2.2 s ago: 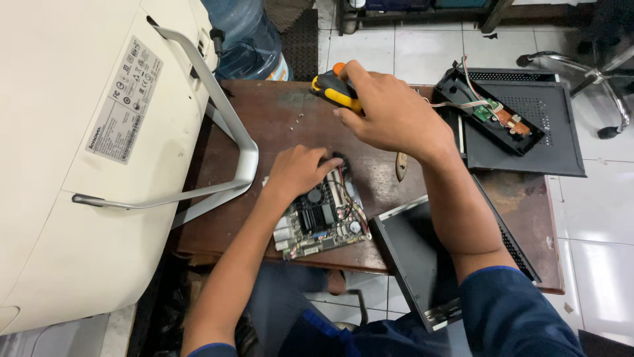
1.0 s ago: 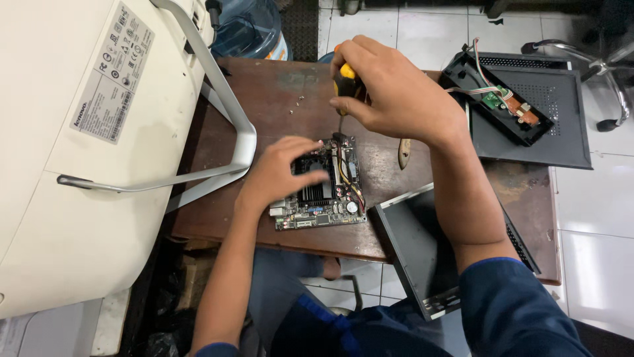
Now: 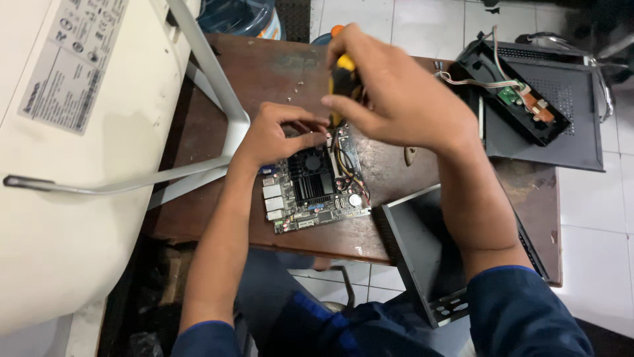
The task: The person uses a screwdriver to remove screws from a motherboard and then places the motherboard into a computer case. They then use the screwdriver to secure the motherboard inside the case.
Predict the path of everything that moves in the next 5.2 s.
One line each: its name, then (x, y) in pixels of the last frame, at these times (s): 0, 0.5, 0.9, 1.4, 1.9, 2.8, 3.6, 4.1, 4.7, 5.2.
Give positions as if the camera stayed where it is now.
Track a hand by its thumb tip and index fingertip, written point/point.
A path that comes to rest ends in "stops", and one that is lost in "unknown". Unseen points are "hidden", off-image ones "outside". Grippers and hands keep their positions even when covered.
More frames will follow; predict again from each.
yellow and black screwdriver: (342, 94) (360, 72) (362, 75) (368, 50) (316, 26) (295, 105) (302, 112) (281, 110) (274, 115) (277, 119)
left hand: (327, 139)/(329, 124) (349, 174)/(331, 138) (332, 165)/(327, 150) (336, 168)/(335, 149) (336, 166)/(336, 141) (289, 144)/(286, 152) (284, 146)/(285, 156) (275, 145)/(279, 158) (271, 146)/(278, 161) (271, 148)/(278, 163)
right hand: (326, 102)/(333, 66) (341, 75)/(353, 42) (341, 84)/(355, 50) (346, 62)/outside (317, 25)/(340, 10) (387, 126)/(381, 111) (383, 104)/(383, 101) (358, 78)/(356, 74) (296, 92)/(298, 76) (304, 104)/(301, 104)

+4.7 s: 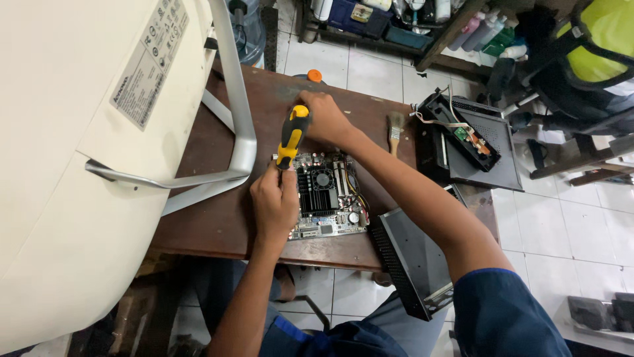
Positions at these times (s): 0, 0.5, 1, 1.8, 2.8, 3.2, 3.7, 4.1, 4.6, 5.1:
yellow and black screwdriver: (292, 139) (294, 143) (296, 148) (298, 144) (259, 182) (255, 182) (260, 184) (263, 180) (268, 179) (258, 170)
bare motherboard with fan: (319, 193) (319, 193) (319, 193) (319, 193) (316, 130) (295, 113) (286, 103) (283, 99) (294, 99) (294, 99)
empty black metal case tray: (421, 256) (421, 256) (421, 256) (421, 256) (421, 256) (421, 256) (421, 256) (421, 256) (421, 256) (409, 241)
left hand: (288, 166)/(290, 180) (287, 167)/(290, 182) (289, 171)/(290, 182) (289, 169)/(292, 181) (271, 200)/(274, 221) (268, 201)/(273, 221) (271, 204)/(273, 223) (272, 202)/(276, 220) (280, 202)/(275, 222) (271, 196)/(271, 215)
right hand: (293, 123)/(296, 109) (295, 135)/(293, 134) (249, 102)/(247, 100) (273, 99)/(263, 84) (305, 142)/(308, 119) (286, 122)/(283, 104) (276, 111)/(272, 93) (273, 108)/(266, 89) (363, 128)/(342, 115) (386, 201)/(382, 198)

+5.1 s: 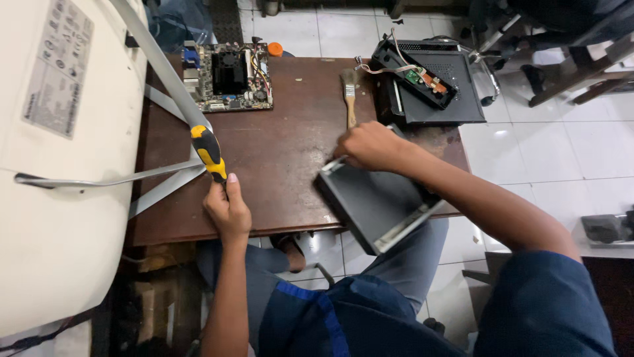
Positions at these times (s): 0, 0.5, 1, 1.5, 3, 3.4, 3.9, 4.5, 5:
yellow and black screwdriver: (210, 156) (201, 153) (202, 149) (201, 150) (271, 153) (238, 160) (324, 225) (330, 254) (330, 254)
empty black metal case tray: (378, 193) (311, 180) (311, 180) (311, 180) (311, 180) (311, 180) (316, 179) (325, 179) (327, 177)
black front panel with circuit board and wires: (414, 74) (414, 74) (394, 64) (235, 62) (221, 115) stops
black computer case with motherboard inside: (426, 83) (426, 83) (426, 83) (426, 83) (426, 83) (426, 83) (420, 78) (418, 90) (414, 100)
black perforated case cover: (442, 88) (442, 88) (442, 88) (442, 88) (442, 88) (442, 88) (435, 81) (429, 91) (420, 100)
left hand: (228, 178)/(235, 195) (228, 175)/(232, 186) (229, 173)/(232, 187) (229, 174)/(232, 186) (272, 180)/(262, 191) (270, 186)/(257, 195) (310, 238)/(294, 232) (324, 233)/(297, 235) (323, 232)/(297, 233)
right hand: (347, 160)/(343, 157) (318, 104)/(318, 86) (404, 88)/(415, 58) (237, 77)/(253, 55) (346, 188)/(347, 183) (400, 143)/(420, 111) (467, 57)/(485, 54) (432, 53)/(446, 53) (446, 80)/(450, 84)

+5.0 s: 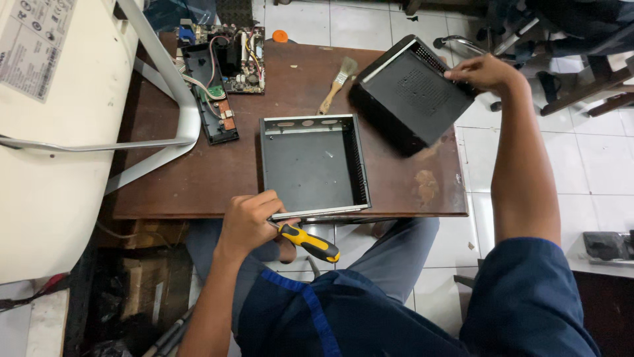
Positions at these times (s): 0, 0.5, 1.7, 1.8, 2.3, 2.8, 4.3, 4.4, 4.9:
yellow and black screwdriver: (305, 241) (303, 243) (342, 226) (351, 219) (396, 174) hidden (258, 184) (262, 190) (215, 159)
empty black metal case tray: (314, 166) (312, 166) (354, 154) (361, 149) (402, 114) (415, 77) (411, 91) stops
black computer case with motherboard inside: (412, 95) (404, 98) (481, 159) (498, 161) (533, 154) (458, 175) (307, 166) stops
black perforated case cover: (417, 95) (406, 96) (483, 159) (498, 158) (539, 154) (460, 174) (301, 162) (346, 156) (424, 97)
left hand: (300, 218)/(274, 218) (298, 217)/(274, 222) (339, 206)/(310, 197) (324, 184)/(318, 191) (375, 158)/(368, 151) (382, 137)/(390, 117) (269, 207)/(262, 202) (275, 206)/(268, 198) (234, 185)/(251, 177)
right hand: (444, 76)/(449, 81) (447, 102)/(447, 113) (521, 184)/(514, 166) (542, 186)/(537, 164) (593, 196)/(581, 164) (518, 203)/(505, 167) (337, 204)/(313, 171) (366, 176)/(348, 155) (433, 125)/(424, 99)

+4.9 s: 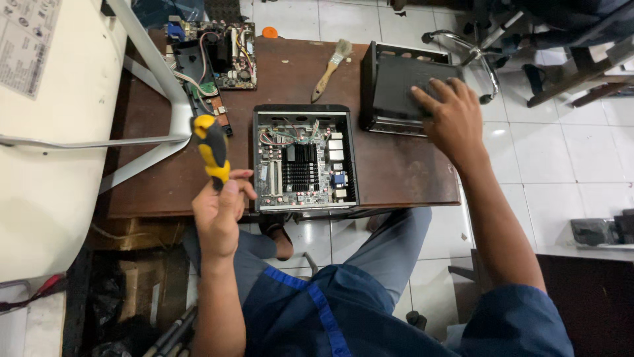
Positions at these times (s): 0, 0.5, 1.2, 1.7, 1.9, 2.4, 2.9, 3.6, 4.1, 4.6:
yellow and black screwdriver: (213, 154) (346, 154) (408, 110) (329, 63) (318, 30) (309, 54) (306, 54) (325, 55) (332, 56) (342, 54)
black computer case with motherboard inside: (304, 160) (304, 160) (295, 158) (300, 158) (298, 160) (295, 156) (290, 151) (296, 151) (294, 156) (293, 157)
left hand: (233, 179)/(249, 172) (326, 179)/(327, 170) (311, 231)/(300, 195) (291, 112)/(274, 121) (309, 93)/(306, 91) (307, 93)/(303, 94) (301, 106)/(312, 92) (285, 112)/(297, 104) (303, 172)/(302, 140) (305, 177)/(303, 139)
right hand: (426, 117)/(416, 92) (387, 181)/(372, 92) (420, 95)/(429, 85) (315, 58)/(317, 50) (302, 46)/(307, 38) (300, 61)/(306, 57) (309, 62)/(308, 55) (329, 59)/(329, 56) (340, 59)/(340, 51) (344, 54)/(348, 50)

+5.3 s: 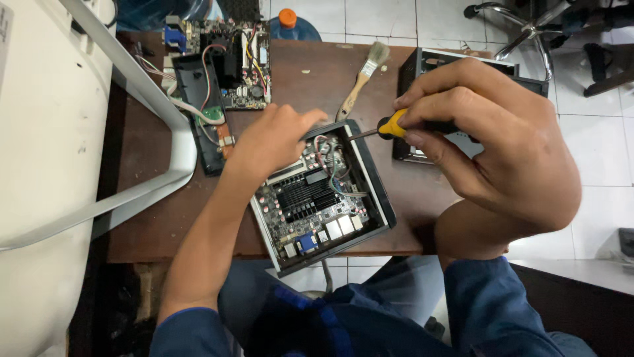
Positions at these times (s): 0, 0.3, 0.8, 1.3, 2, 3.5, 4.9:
yellow and black screwdriver: (401, 125) (412, 129) (403, 129) (437, 142) (474, 163) (475, 168) (493, 167)
black front panel with circuit board and wires: (203, 113) (203, 113) (203, 113) (224, 121) (200, 63) (219, 74) (214, 33)
left hand: (295, 142)/(323, 118) (283, 149)/(298, 110) (292, 136)/(328, 116) (247, 156)/(225, 118) (198, 105)/(194, 66) (239, 119)/(228, 87) (244, 72)/(238, 39)
right hand: (410, 122)/(404, 119) (419, 127)/(419, 123) (412, 130)/(414, 121) (446, 142)/(446, 130) (479, 159)/(484, 147) (482, 166)/(488, 154) (502, 171)/(503, 154)

